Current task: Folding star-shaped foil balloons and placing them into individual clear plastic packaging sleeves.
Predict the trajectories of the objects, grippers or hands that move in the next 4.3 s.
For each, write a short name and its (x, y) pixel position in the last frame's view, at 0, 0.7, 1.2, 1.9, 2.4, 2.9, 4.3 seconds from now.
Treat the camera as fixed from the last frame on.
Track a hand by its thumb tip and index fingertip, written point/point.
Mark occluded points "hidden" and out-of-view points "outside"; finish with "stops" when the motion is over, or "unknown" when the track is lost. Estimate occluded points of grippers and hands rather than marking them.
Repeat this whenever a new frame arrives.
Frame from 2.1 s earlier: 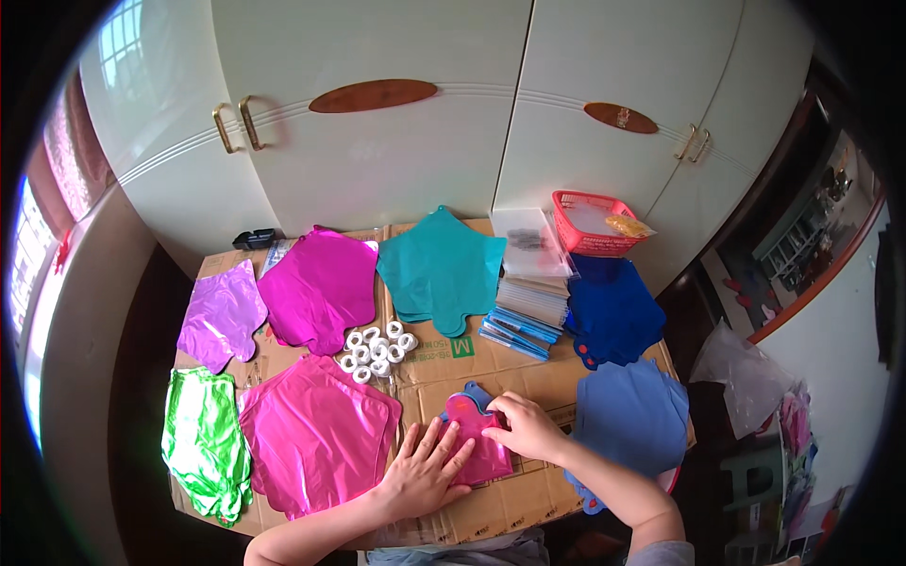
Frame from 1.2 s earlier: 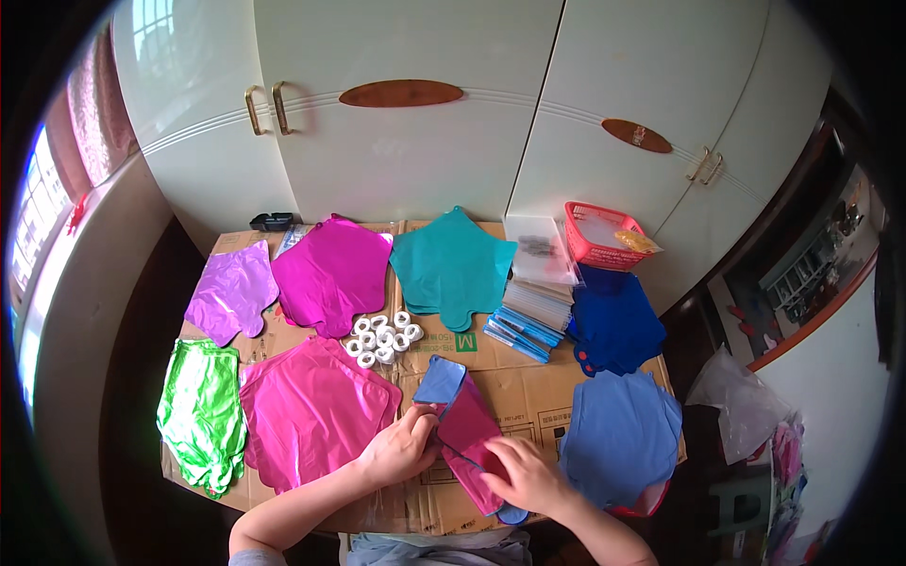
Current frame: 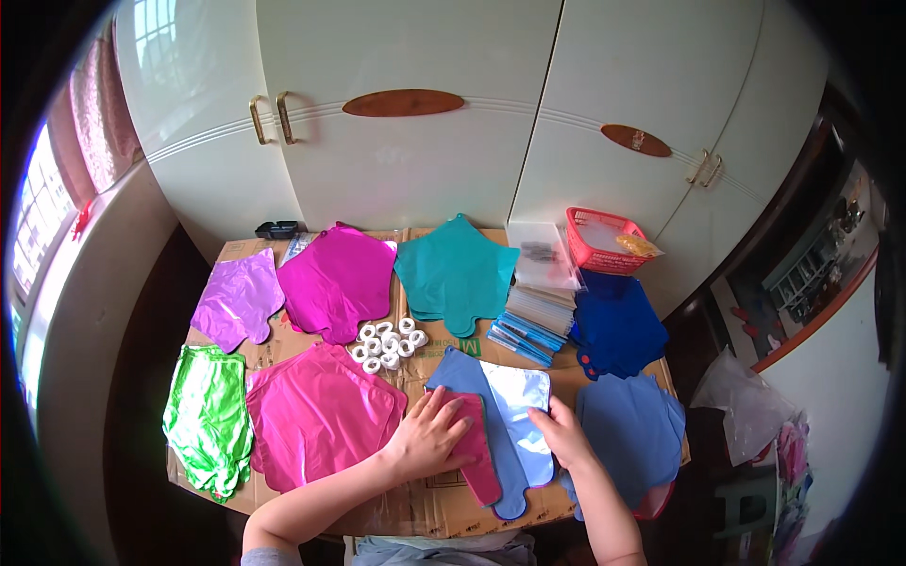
left hand: (472, 460)/(468, 415) (474, 490)/(481, 415) (479, 490)/(473, 421) (466, 420)/(453, 413) (459, 418)/(453, 409) (457, 413)/(447, 413) (465, 448)/(473, 417)
right hand: (528, 408)/(525, 406) (522, 429)/(528, 415) (494, 455)/(501, 418) (478, 461)/(487, 430) (481, 462)/(482, 436) (483, 461)/(483, 437) (508, 418)/(528, 380)

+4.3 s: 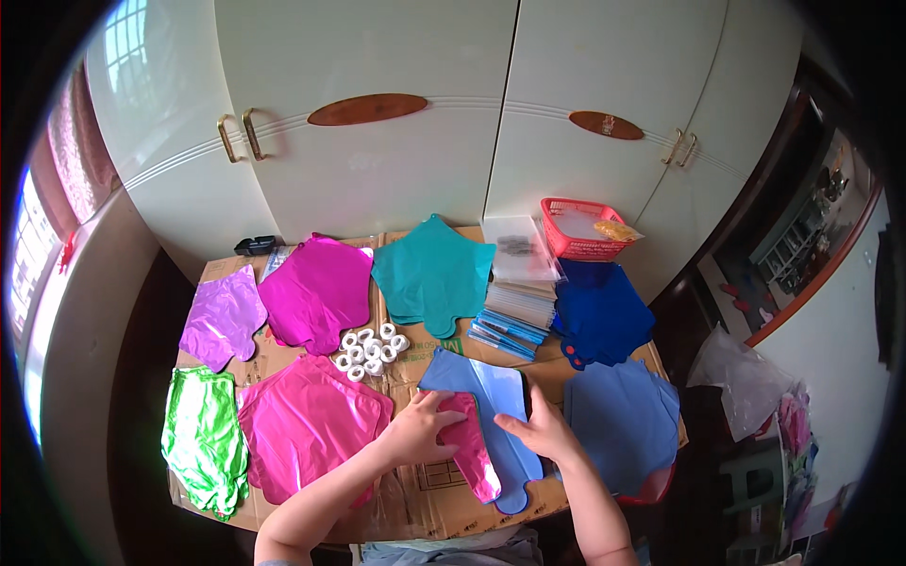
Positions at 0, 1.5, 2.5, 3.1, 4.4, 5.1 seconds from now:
left hand: (458, 448)/(463, 416) (452, 418)/(446, 417) (457, 414)/(459, 400) (489, 420)/(487, 376) (487, 420)/(478, 365) (448, 418)/(419, 384)
right hand: (496, 415)/(515, 375) (492, 454)/(487, 426) (494, 474)/(487, 450) (491, 484)/(487, 455) (507, 473)/(508, 459) (475, 461)/(476, 444)

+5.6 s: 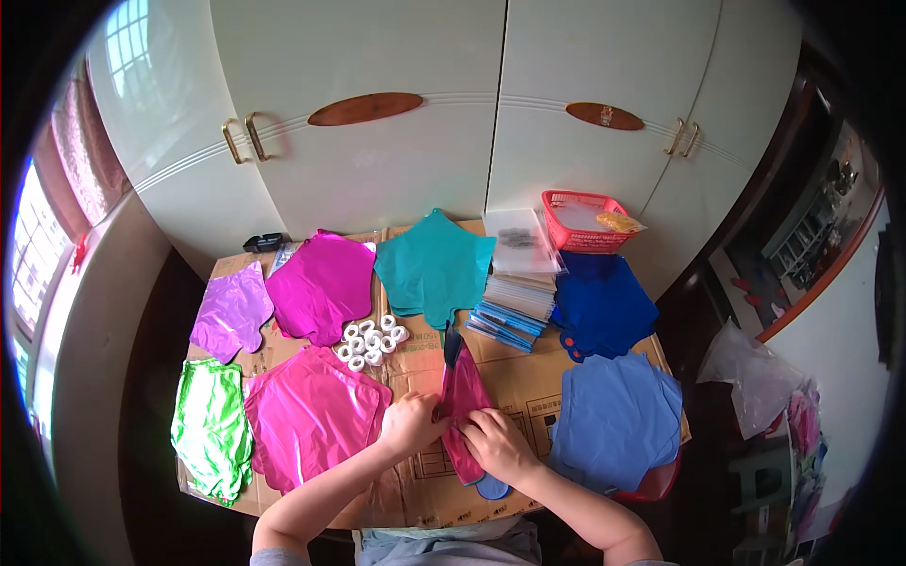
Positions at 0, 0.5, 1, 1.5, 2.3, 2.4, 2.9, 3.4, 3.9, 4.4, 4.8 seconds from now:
pink and blue foil balloon bundle: (464, 408) (468, 413) (468, 413) (463, 413) (485, 448) (486, 452) (489, 461) (488, 459) (486, 479) (481, 503) (473, 459)
left hand: (451, 421)/(432, 411) (452, 428)/(440, 419) (452, 426)/(443, 415) (456, 422)/(441, 408) (442, 441)/(465, 429) (442, 442)/(465, 430) (443, 450)/(466, 430) (442, 472)/(455, 438) (448, 502)/(458, 464) (446, 526)/(454, 516) (449, 471)/(447, 473)
right hand: (468, 438)/(465, 425) (472, 445)/(478, 428) (474, 446)/(480, 429) (472, 444)/(487, 423) (481, 460)/(487, 421) (490, 467)/(490, 425) (496, 429)/(476, 419) (499, 432)/(477, 419) (515, 504)/(480, 451) (504, 514)/(492, 499) (497, 451)/(495, 449)

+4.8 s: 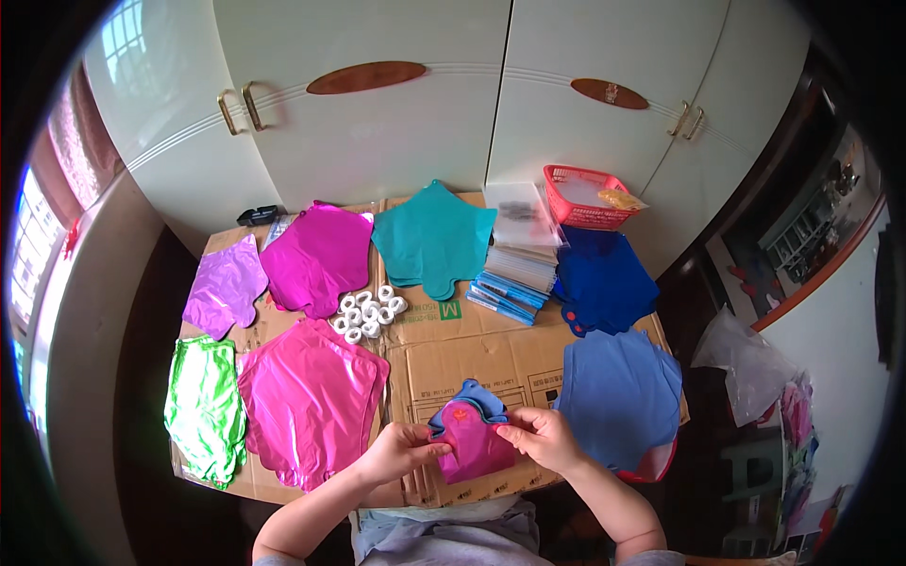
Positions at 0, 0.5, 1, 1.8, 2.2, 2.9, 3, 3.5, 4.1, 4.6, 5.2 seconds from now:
pink and blue foil balloon bundle: (473, 436) (473, 437) (483, 411) (482, 421) (481, 421) (477, 426) (475, 428) (478, 422) (477, 444) stops
left hand: (449, 448)/(447, 451) (444, 435)/(445, 432) (447, 409)/(440, 401) (446, 436)/(448, 426) (440, 439)/(447, 422) (478, 405)/(502, 376) (478, 409)/(500, 379) (463, 428)/(479, 389) (489, 348)/(490, 308) (484, 323)/(488, 302) (501, 310)/(489, 307)
right hand: (499, 428)/(496, 426) (492, 418)/(498, 424) (493, 378)/(493, 372) (488, 407)/(484, 389) (488, 412)/(485, 395) (488, 427)/(485, 400) (489, 427)/(486, 402) (489, 428)/(487, 401) (486, 453)/(490, 424) stops

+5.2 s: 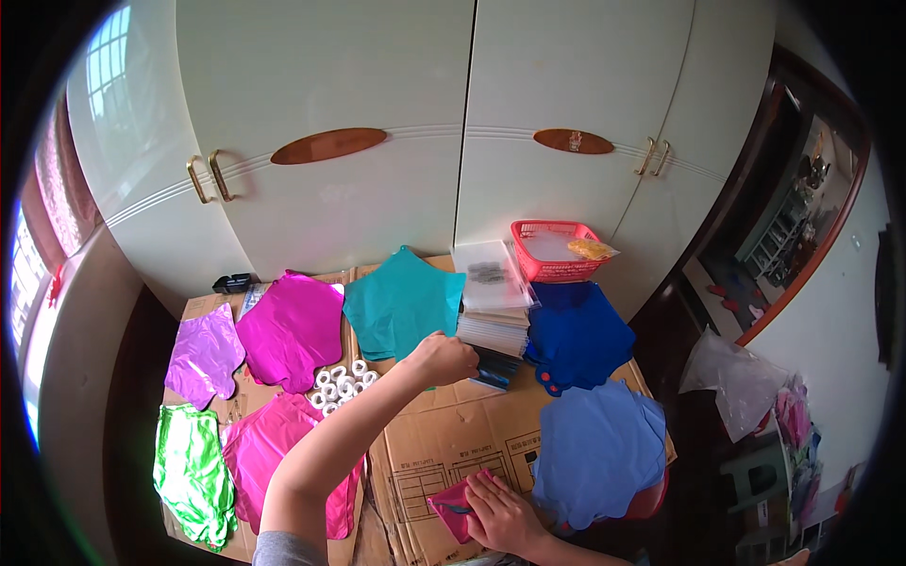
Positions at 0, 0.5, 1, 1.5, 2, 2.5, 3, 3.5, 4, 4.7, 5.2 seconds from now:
pink and blue foil balloon bundle: (459, 508) (458, 507) (458, 507) (465, 527) (448, 477) (435, 474) (431, 471) (436, 473) (447, 480) stops
cardboard backing card with blue flap: (491, 372) (493, 367) (491, 360) (461, 445) (433, 467) (441, 465) (437, 463) (441, 464) stops
white ribbon coil: (360, 389) (360, 389) (360, 389) (360, 389) (360, 389) (360, 389) (360, 389) (360, 389) (361, 390) (441, 445) hidden
left hand: (475, 375)/(463, 373) (464, 369)/(458, 370) (462, 370)/(469, 369) (405, 474)/(416, 468) (381, 518)/(379, 503) (407, 532)/(414, 499) (419, 538)/(427, 500) (420, 543)/(433, 504) (478, 554)/(471, 507) stops
right hand: (470, 516)/(472, 489) (469, 516)/(471, 489) (469, 515)/(471, 488) (474, 549)/(474, 512) (450, 474)/(452, 477) (429, 475)/(434, 469) (431, 478)/(439, 437) (458, 495)/(427, 450) (372, 402)/(373, 396) (456, 461)/(456, 436) (450, 466)/(448, 464)

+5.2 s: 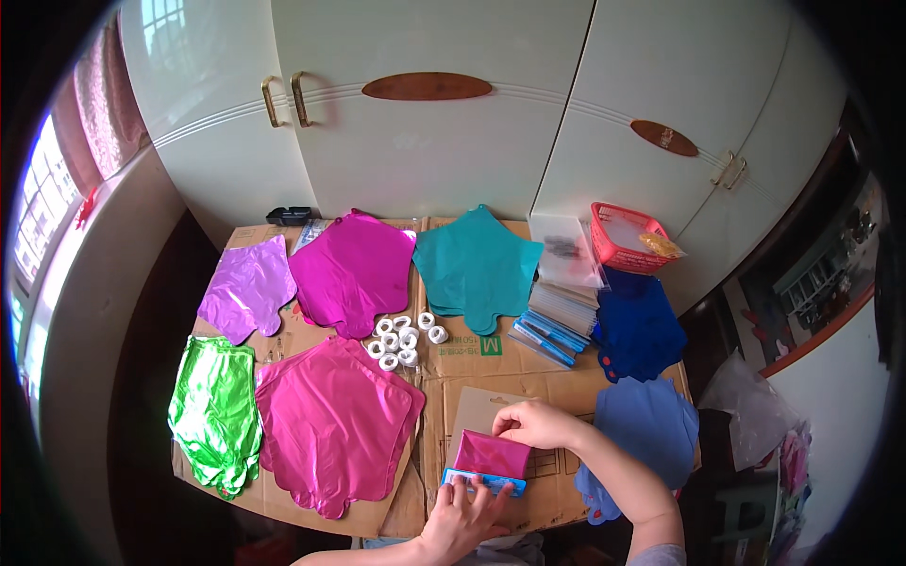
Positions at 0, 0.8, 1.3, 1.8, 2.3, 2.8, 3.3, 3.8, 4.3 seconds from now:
pink and blue foil balloon bundle: (491, 457) (489, 459) (486, 460) (485, 462) (491, 452) (490, 451) (486, 444) (477, 450) (476, 474)
cardboard backing card with blue flap: (491, 439) (489, 446) (491, 442) (490, 446) (492, 435) (491, 432) (485, 426) (482, 433) (482, 459)
clear plastic sleeve: hidden hidden hidden hidden (565, 249) (567, 251) (559, 420) (552, 418) (549, 416)
left hand: (504, 530)/(514, 484) (489, 507)/(513, 483) (490, 502)/(505, 482) (490, 499)/(500, 478) (494, 498)/(506, 476) (491, 505)/(506, 478) (481, 492)/(502, 468) (465, 499)/(488, 479) (464, 516)/(480, 507)
right hand: (500, 437)/(498, 434) (453, 430)/(447, 410) (449, 430)/(436, 411) (449, 430)/(436, 412) (578, 293)/(572, 265) (581, 289)/(582, 288) (560, 431)/(566, 429) (557, 436)/(556, 421) (556, 437)/(555, 423)

